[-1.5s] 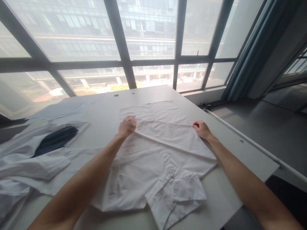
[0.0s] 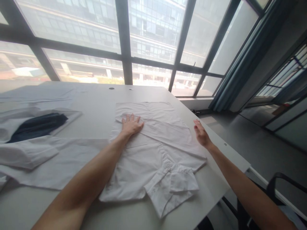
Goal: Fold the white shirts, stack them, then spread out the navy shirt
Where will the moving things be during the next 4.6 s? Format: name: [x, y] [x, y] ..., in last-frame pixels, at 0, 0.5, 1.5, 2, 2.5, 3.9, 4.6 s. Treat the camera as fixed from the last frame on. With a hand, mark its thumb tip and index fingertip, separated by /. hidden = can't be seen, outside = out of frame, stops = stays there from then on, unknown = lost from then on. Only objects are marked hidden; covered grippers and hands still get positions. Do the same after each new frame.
left hand: [144, 122]/[140, 117] [142, 121]/[135, 113] [151, 128]/[150, 121] [149, 127]/[147, 120] unknown
right hand: [193, 127]/[191, 121] [173, 132]/[174, 126] [172, 133]/[171, 126] [174, 134]/[176, 128] [187, 127]/[191, 123] [188, 122]/[191, 115] [174, 134]/[173, 127]

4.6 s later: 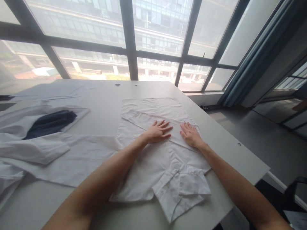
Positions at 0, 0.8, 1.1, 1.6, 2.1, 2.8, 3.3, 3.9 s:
right hand: [181, 131]/[181, 124] [174, 118]/[162, 121] [186, 117]/[176, 117] [208, 120]/[199, 117] [198, 119]/[189, 117] [194, 122]/[186, 120] stops

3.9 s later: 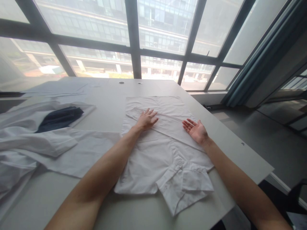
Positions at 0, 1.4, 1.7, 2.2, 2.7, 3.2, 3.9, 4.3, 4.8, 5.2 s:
right hand: [199, 120]/[189, 118] [199, 120]/[189, 118] [203, 121]/[194, 119] [222, 120]/[213, 116] [226, 118]/[217, 113] [200, 126]/[196, 129] [221, 141]/[212, 144] [215, 121]/[208, 121] [200, 113]/[193, 112] [191, 118]/[187, 117]

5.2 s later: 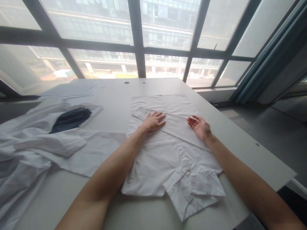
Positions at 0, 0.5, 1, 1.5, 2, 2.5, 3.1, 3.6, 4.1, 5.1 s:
left hand: [165, 122]/[165, 116] [165, 122]/[165, 116] [165, 122]/[164, 114] [167, 125]/[168, 117] [166, 122]/[167, 116] [141, 121]/[143, 118] [56, 148]/[58, 139] [97, 110]/[91, 114] [160, 146]/[159, 142] [161, 145]/[169, 139]
right hand: [198, 117]/[194, 116] [185, 124]/[185, 117] [183, 127]/[185, 120] [183, 126]/[185, 120] [183, 126]/[184, 120] [183, 128]/[184, 122] [183, 128]/[184, 122] [181, 127]/[181, 122] [177, 130]/[173, 130] [195, 117]/[190, 120]

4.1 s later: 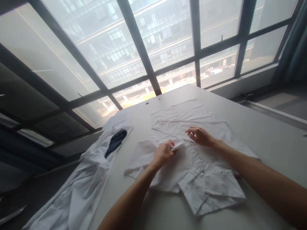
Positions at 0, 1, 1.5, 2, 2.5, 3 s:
left hand: [175, 151]/[175, 147] [174, 149]/[180, 143] [167, 143]/[167, 139] [155, 144]/[158, 138] [155, 145]/[157, 138] [155, 146]/[158, 142]
right hand: [188, 134]/[185, 134] [200, 119]/[199, 123] [209, 119]/[213, 115] [205, 124]/[214, 113] unknown

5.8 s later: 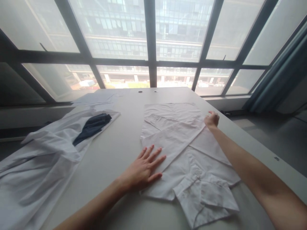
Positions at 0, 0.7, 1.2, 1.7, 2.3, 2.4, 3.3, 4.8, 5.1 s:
white long-sleeved shirt: [183, 147] [181, 148] [183, 147] [184, 147] [182, 148] [182, 148] [171, 138] stops
left hand: [161, 175]/[167, 157] [144, 142]/[147, 137] [144, 140]/[145, 137] [143, 141]/[142, 142] [145, 143]/[149, 136] [153, 149]/[156, 139] [158, 158]/[158, 143] [152, 154]/[156, 143] [153, 154]/[156, 143]
right hand: [205, 116]/[205, 112] [185, 123]/[188, 118] [197, 116]/[196, 115] [196, 114]/[199, 115] [194, 111]/[195, 110] [189, 113]/[190, 111] [192, 116]/[193, 113] [189, 134]/[189, 127] [196, 129]/[197, 123]

